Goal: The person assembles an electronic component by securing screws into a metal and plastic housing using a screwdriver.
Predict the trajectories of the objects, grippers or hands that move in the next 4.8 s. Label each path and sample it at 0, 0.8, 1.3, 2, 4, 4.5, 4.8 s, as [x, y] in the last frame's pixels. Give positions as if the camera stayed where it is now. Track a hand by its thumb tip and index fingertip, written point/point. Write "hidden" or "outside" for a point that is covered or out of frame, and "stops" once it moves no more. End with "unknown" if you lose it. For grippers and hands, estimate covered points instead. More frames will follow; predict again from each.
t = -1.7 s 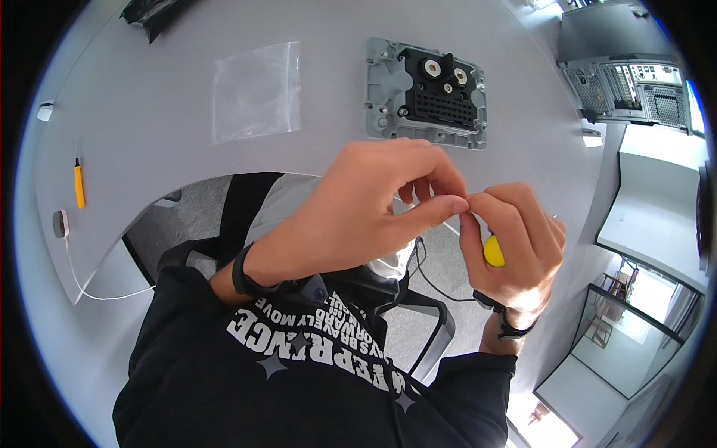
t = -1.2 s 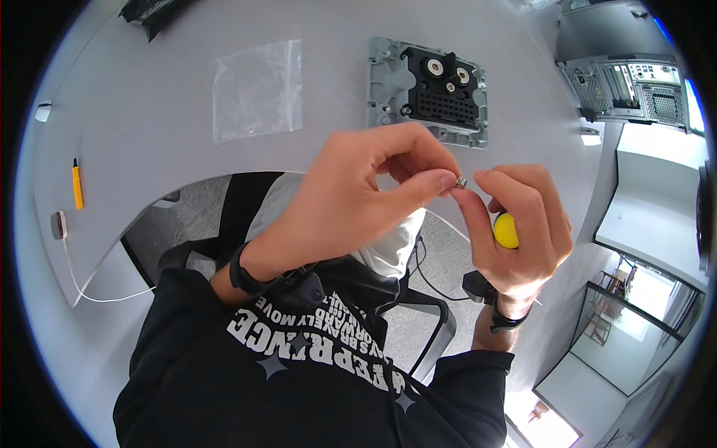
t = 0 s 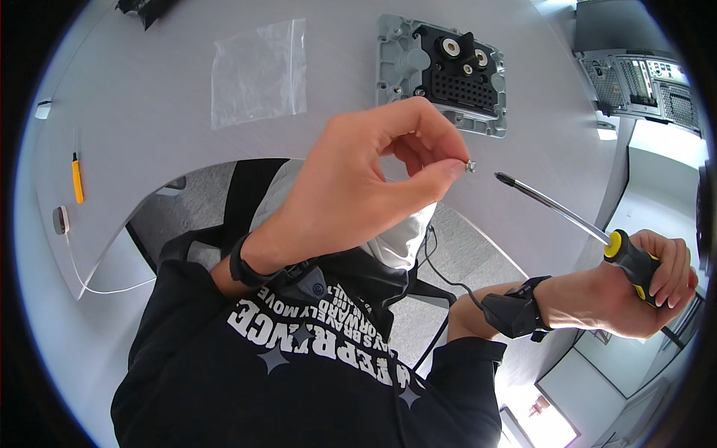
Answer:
black and yellow screwdriver: [618, 248] [608, 236] [600, 204] [593, 161] [598, 154] [576, 117] [591, 131]
small silver screw: [470, 167] [477, 175] [459, 150] [431, 103] [426, 87] [389, 61] [402, 66]
left hand: [444, 169]/[452, 156] [445, 179]/[461, 160] [429, 154]/[442, 137] [405, 105]/[415, 87] [403, 95]/[408, 74] [379, 68]/[380, 49] [388, 73]/[390, 50]
right hand: [685, 296]/[675, 299] [681, 276]/[677, 271] [672, 251]/[671, 225] [668, 208]/[658, 157] [672, 198]/[663, 148] [625, 160]/[627, 102] [643, 179]/[643, 122]

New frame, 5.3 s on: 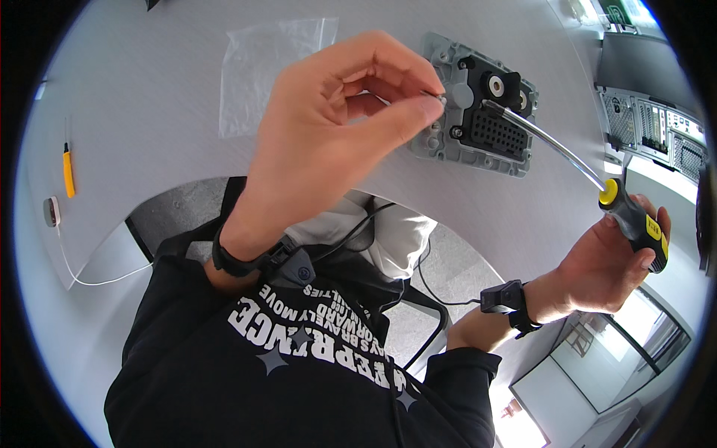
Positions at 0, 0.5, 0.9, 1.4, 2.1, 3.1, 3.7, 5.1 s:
black and yellow screwdriver: [613, 195] [595, 193] [595, 189] [585, 186] [581, 183] [582, 187] [584, 189] [597, 199]
small silver screw: [441, 100] [435, 97] [430, 95] hidden hidden hidden hidden [484, 64]
left hand: [423, 109]/[435, 89] [427, 77]/[451, 85] [399, 96]/[420, 77] [422, 98]/[426, 86] [439, 73]/[446, 66] [462, 66]/[485, 56] [472, 61]/[496, 53] [462, 55]/[484, 55]
right hand: [645, 263]/[661, 210] [628, 251]/[638, 207] [626, 242]/[632, 202] [618, 237]/[627, 198] [615, 231]/[625, 196] [616, 233]/[627, 201] [616, 239]/[628, 207] [627, 250]/[638, 218]

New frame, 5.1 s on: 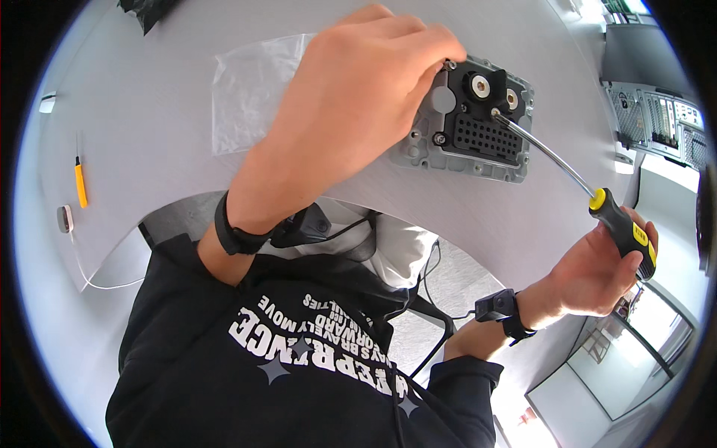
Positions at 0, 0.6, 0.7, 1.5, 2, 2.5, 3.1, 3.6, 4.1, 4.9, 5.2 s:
black and yellow screwdriver: [603, 204] [622, 153] [622, 151] [614, 137] [607, 116] [601, 82] [585, 31] [579, 50] [556, 57] [543, 54] [532, 50]
small silver screw: [453, 65] [444, 68] [445, 68] [451, 69] [455, 71] hidden hidden [438, 81] stops
left hand: [437, 57]/[460, 55] [417, 76]/[444, 60] [416, 79]/[442, 63] [420, 84]/[440, 71] [418, 102]/[432, 86] [419, 101]/[431, 85] [545, 16]/outside [600, 115]/[587, 29] [613, 116]/[599, 46] [609, 41]/[590, 32] [599, 81]/[593, 34]
right hand: [634, 260]/[648, 222] [673, 227]/[686, 182] [675, 225]/[687, 178] [675, 189]/[690, 152] unknown

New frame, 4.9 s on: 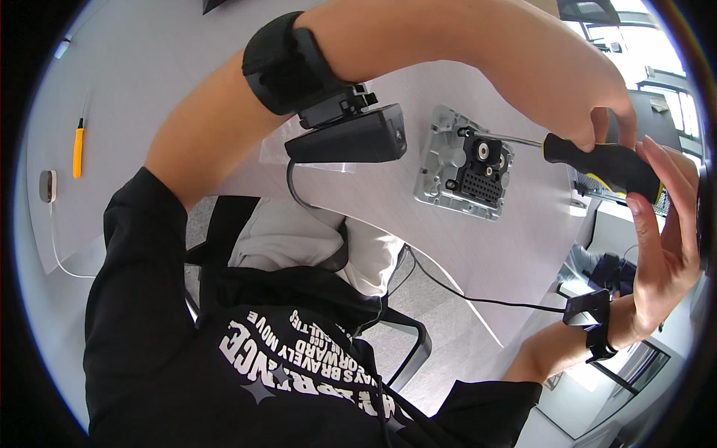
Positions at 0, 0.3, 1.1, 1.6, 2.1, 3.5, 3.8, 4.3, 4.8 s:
left hand: [606, 170]/[595, 146] [591, 193]/[597, 151] [555, 175]/[581, 138] [565, 188]/[570, 150] [566, 190]/[584, 137] [576, 196]/[581, 148] [566, 205]/[593, 158] [567, 194]/[576, 159] [560, 205]/[560, 162]
right hand: [633, 188]/[647, 138] [646, 166]/[657, 123] [649, 137]/[641, 106] [642, 152]/[641, 112] [645, 162]/[645, 110] [649, 161]/[646, 138] [650, 168]/[645, 133] [657, 183]/[648, 146] [651, 171]/[645, 131]

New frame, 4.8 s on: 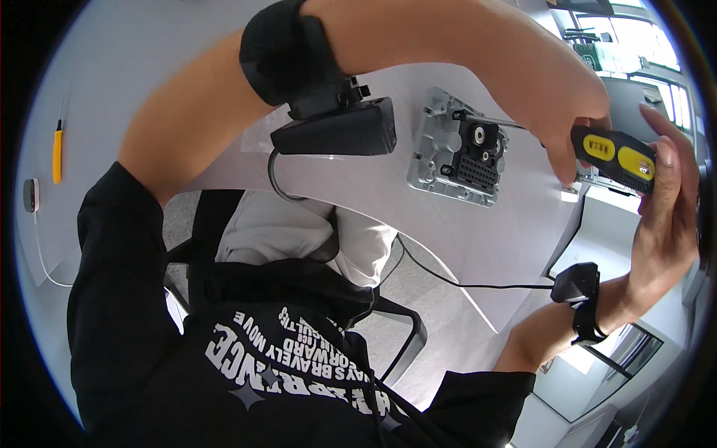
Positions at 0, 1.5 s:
gray metal housing with black plastic connector: [459, 148] [468, 159]
left hand: [567, 184]/[563, 143] [436, 182]/[438, 89]
right hand: [654, 155]/[647, 115] [607, 145]/[619, 100]

